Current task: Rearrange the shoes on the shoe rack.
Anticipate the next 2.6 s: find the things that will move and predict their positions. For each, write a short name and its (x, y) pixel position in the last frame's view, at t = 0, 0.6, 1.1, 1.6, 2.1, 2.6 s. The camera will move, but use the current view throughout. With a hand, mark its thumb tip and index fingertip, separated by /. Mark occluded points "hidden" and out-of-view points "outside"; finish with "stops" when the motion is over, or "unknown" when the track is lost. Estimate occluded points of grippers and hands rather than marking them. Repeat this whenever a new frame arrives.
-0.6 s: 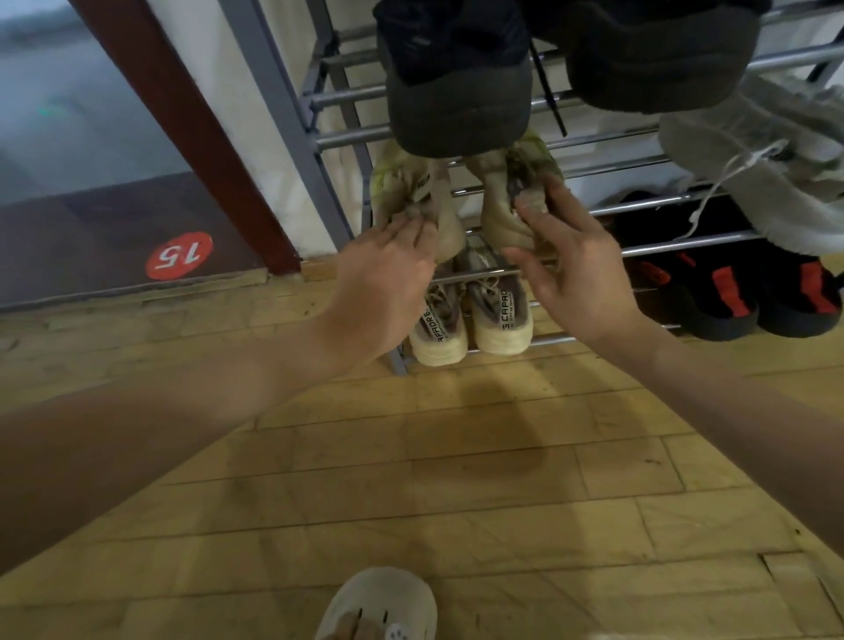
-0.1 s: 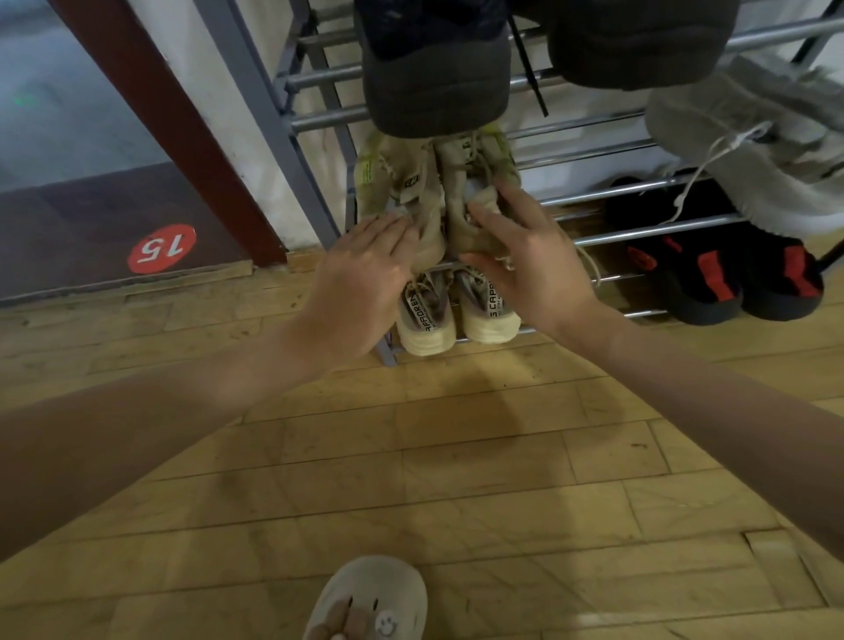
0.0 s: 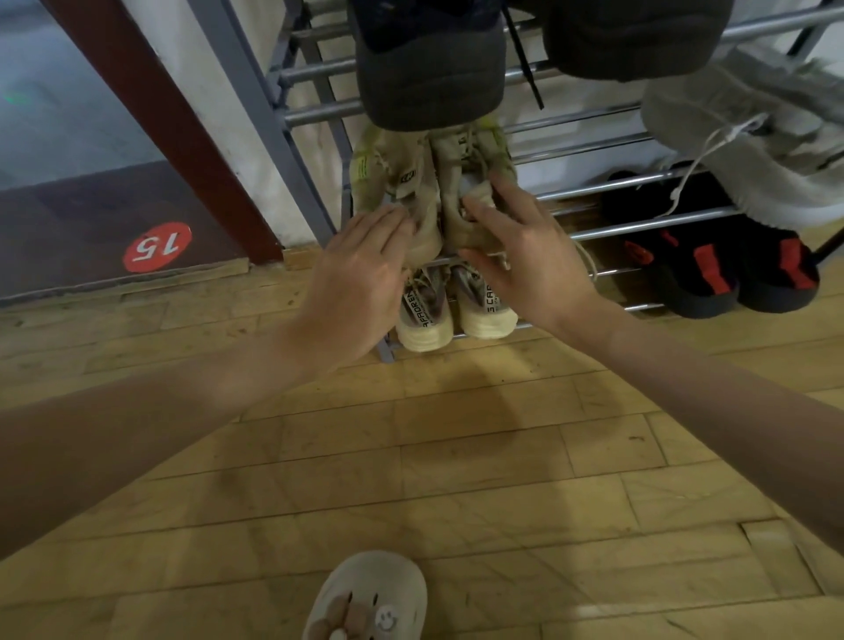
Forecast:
black shoe with dark gray sole: (427, 55) (427, 55) (427, 55) (421, 53) (354, 49) (359, 43)
black shoe with dark gray sole: (630, 33) (630, 33) (630, 33) outside outside outside
left hand: (397, 276)/(401, 223) (399, 299)/(419, 264) (457, 75)/outside (478, 87)/(455, 16) (388, 83)/(371, 32) (385, 72)/outside
right hand: (466, 250)/(472, 193) (540, 289)/(532, 251) (591, 127)/(599, 91) (569, 21)/outside (479, 23)/outside (466, 16)/outside

